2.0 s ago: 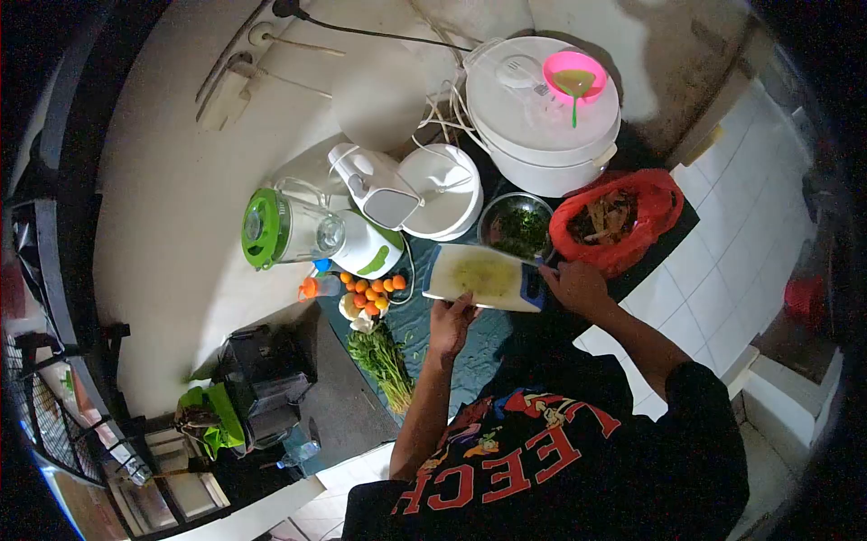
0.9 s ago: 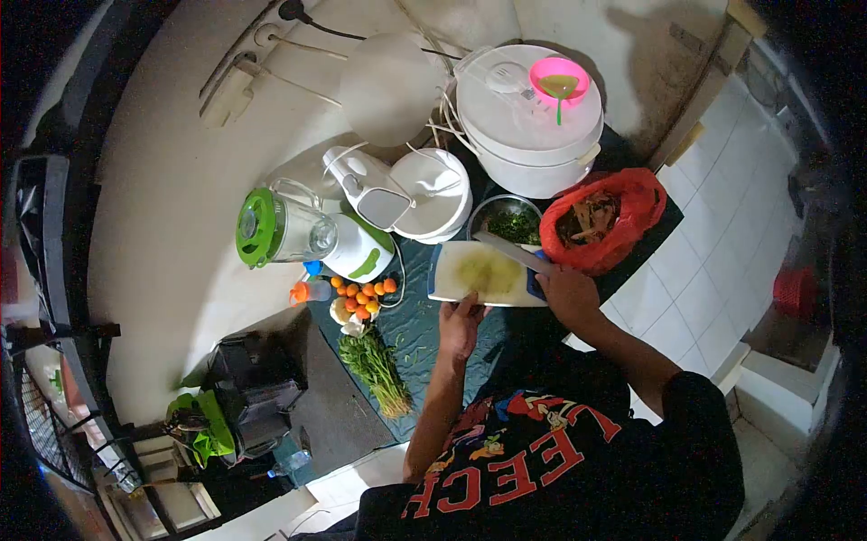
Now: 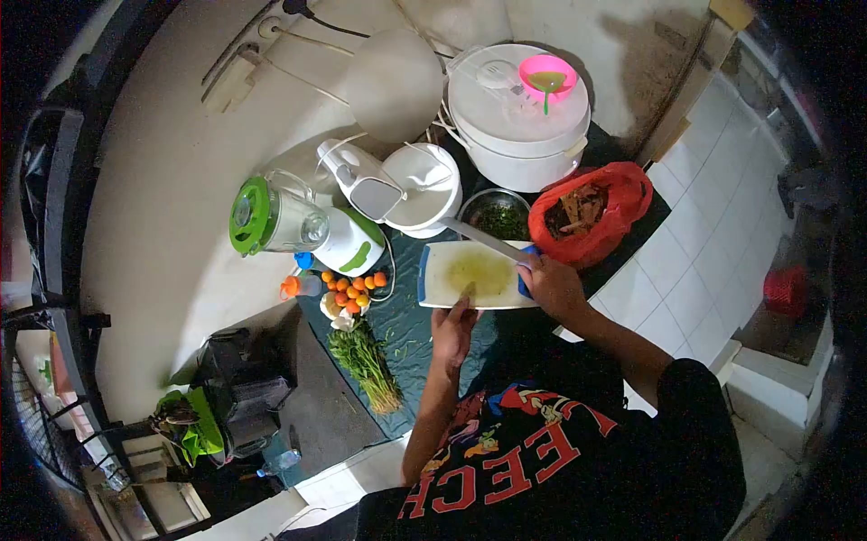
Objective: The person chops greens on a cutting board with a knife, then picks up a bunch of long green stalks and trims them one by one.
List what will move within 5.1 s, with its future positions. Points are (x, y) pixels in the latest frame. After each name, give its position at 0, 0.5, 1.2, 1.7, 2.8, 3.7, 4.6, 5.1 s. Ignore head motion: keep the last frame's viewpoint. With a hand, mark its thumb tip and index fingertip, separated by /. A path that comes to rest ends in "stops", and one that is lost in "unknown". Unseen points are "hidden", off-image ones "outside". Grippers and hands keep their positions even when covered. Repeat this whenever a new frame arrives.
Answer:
white and blue cutting board: (477, 275) (456, 327) (449, 320) stops
knife with lilac handle: (496, 245) (478, 306) (450, 317) (448, 327) (450, 318) stops
left hand: (464, 294)/(461, 278) (447, 350)/(448, 339) (430, 359)/(434, 355) (387, 342)/(389, 335) (344, 317)/(345, 316) (348, 348)/(343, 346) (390, 370)/(382, 369) (380, 376)/(371, 373)
right hand: (520, 267)/(533, 261) (510, 311)/(526, 299) (488, 321)/(490, 306) (485, 347)/(492, 331) (489, 331)/(498, 313) stops

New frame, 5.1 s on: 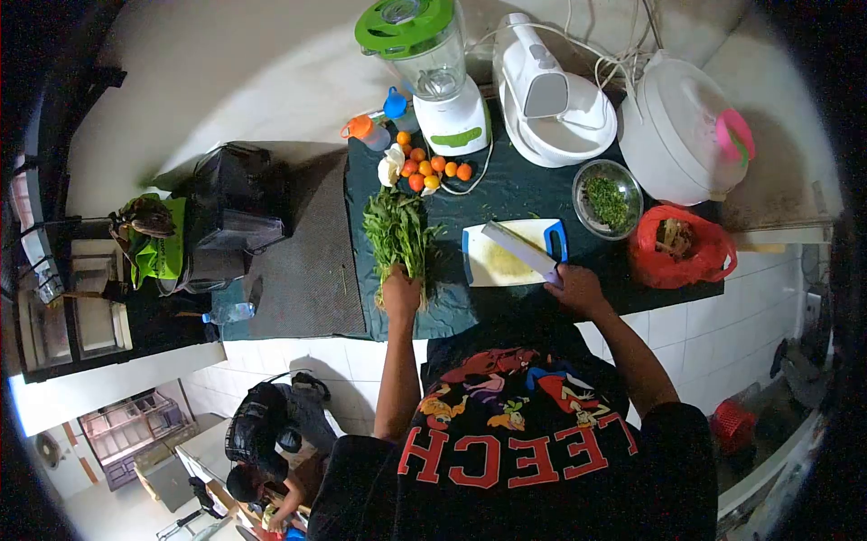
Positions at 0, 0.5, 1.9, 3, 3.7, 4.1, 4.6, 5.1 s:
knife with lilac handle: (523, 252) (522, 256) (538, 275) (538, 275) (538, 275) (533, 272) (548, 250) (525, 263)
single leafy green stalk: hidden hidden (505, 250) (524, 279) (490, 281) (490, 271) stops
left hand: (414, 272)/(404, 263) (423, 275)/(417, 252) (504, 289)/(508, 254) (523, 283)/(522, 279) (495, 280)/(494, 277) (491, 269)/(490, 263) (497, 259)/(493, 253) (504, 263)/(501, 262)
right hand: (548, 285)/(563, 275) (544, 286)/(560, 276) (513, 272)/(512, 274) (534, 277)/(527, 273) (548, 251)/(549, 248) (534, 258)/(543, 235) (566, 292)/(568, 267) (548, 307)/(545, 279)

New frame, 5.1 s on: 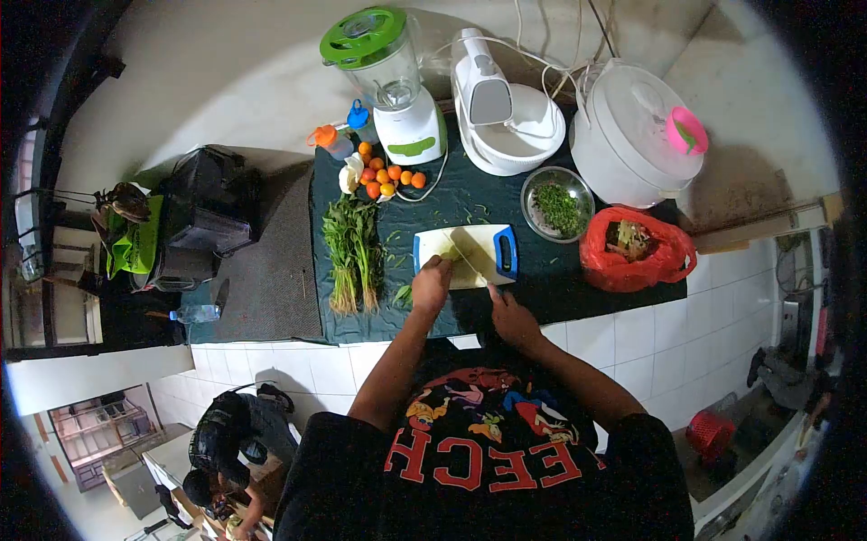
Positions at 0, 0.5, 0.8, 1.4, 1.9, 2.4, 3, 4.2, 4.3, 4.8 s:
knife with lilac handle: (471, 264) (448, 255) (437, 252) (437, 252) (437, 252) (437, 252) (433, 241) (458, 254) (452, 249) (432, 247)
single leafy green stalk: (433, 268) (426, 272) (398, 272) (454, 265) (455, 263) (449, 276) (415, 272) (437, 259) (430, 262) (414, 270)
left hand: (451, 264)/(448, 263) (432, 268)/(431, 264) (397, 271)/(398, 268) (451, 265)/(452, 256) (452, 263)/(454, 258) (441, 283)/(438, 271) (415, 273)/(413, 267) (447, 267)/(451, 255) (437, 266)/(440, 257) (416, 264)/(419, 260)
right hand: (495, 309)/(492, 280) (475, 290)/(468, 266) (460, 262)/(454, 243) (542, 259)/(543, 246) (545, 256)/(539, 235) (470, 264)/(466, 258) (454, 268)/(463, 256) (473, 288)/(482, 284) (465, 284)/(474, 280) (486, 258)/(486, 249)

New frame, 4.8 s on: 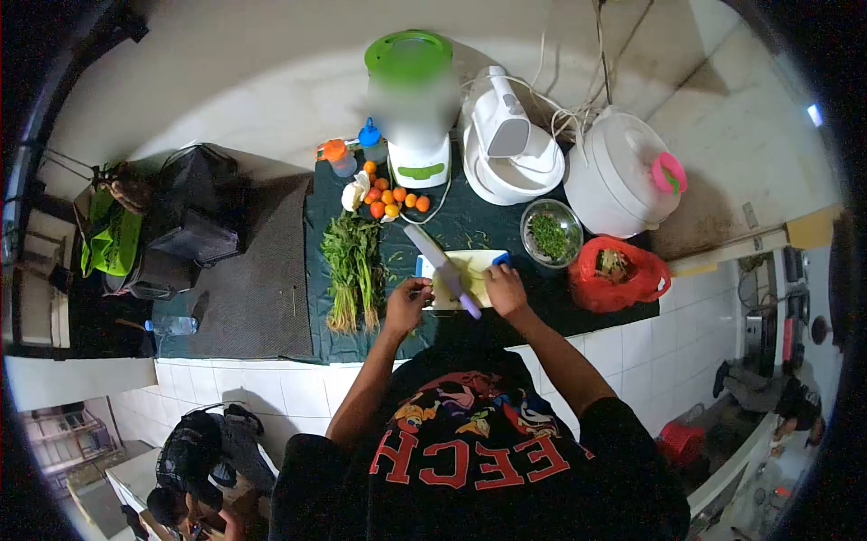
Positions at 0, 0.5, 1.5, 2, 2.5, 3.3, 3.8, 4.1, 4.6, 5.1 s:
single leafy green stalk: (425, 289) (442, 269) (458, 269) (458, 268) (459, 271) (452, 277) (452, 272) (457, 271) (443, 267) (447, 273)
left hand: (428, 285)/(430, 281) (438, 272)/(436, 266) (454, 271)/(453, 265) (456, 269)/(454, 261) (455, 271)/(454, 265) (453, 273)/(449, 268) (456, 270)/(447, 261) (460, 271)/(451, 265) (440, 267)/(434, 263) (445, 270)/(441, 265)
right hand: (489, 280)/(489, 272) (460, 251)/(459, 246) (460, 269)/(459, 267) (462, 268)/(465, 266) (464, 272)/(468, 269) (483, 232)/(486, 229) (456, 264)/(459, 259) (461, 261)/(462, 261) (473, 240)/(475, 239) (454, 264)/(454, 260)

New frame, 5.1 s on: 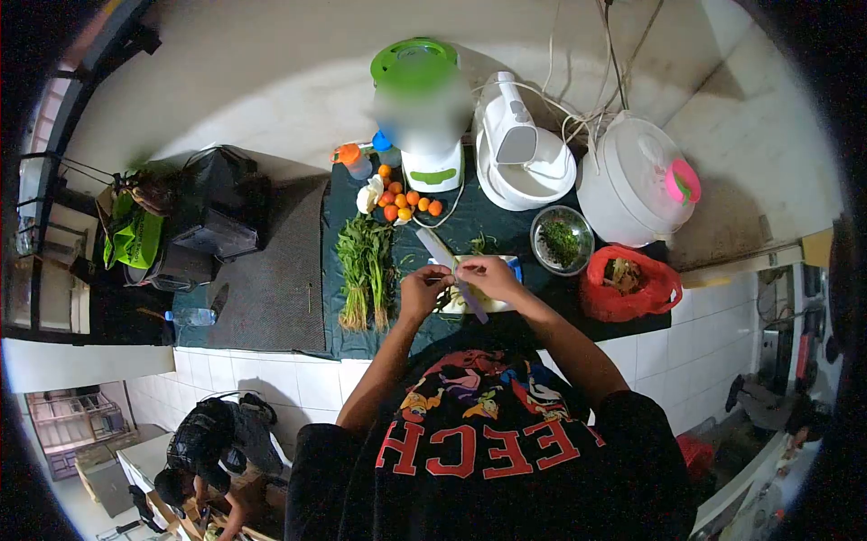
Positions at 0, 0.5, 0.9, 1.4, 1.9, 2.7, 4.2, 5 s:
right hand: (459, 270)/(460, 265) (459, 278)/(460, 277) (462, 282)/(468, 277) (484, 234)/(484, 230) (457, 274)/(458, 270) (468, 271)/(476, 270) (460, 283)/(462, 287) (466, 278)/(466, 276)

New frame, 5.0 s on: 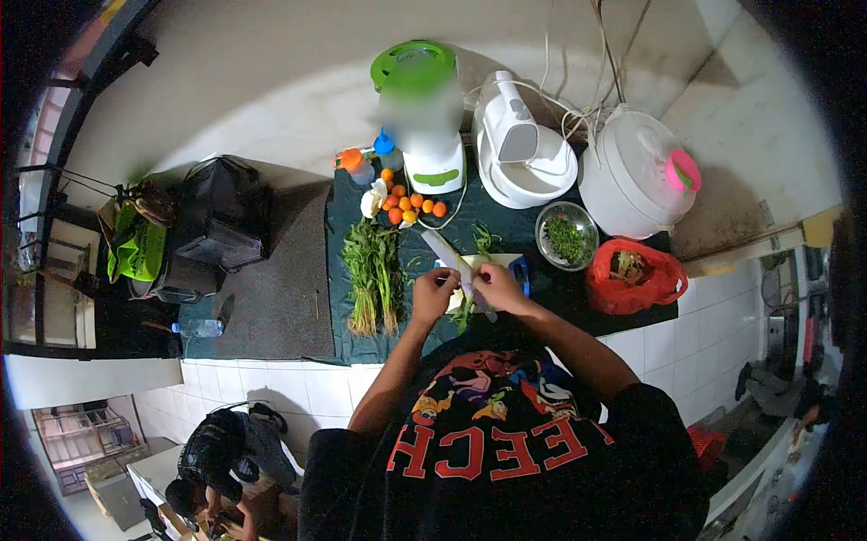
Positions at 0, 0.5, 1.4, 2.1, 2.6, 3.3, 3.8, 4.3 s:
right hand: (474, 277)/(474, 276) (466, 270)/(465, 268) (466, 282)/(463, 280) (465, 284)/(465, 283) (467, 288)/(467, 284) (491, 236)/(493, 235) (467, 279)/(466, 283) (483, 257)/(486, 257)

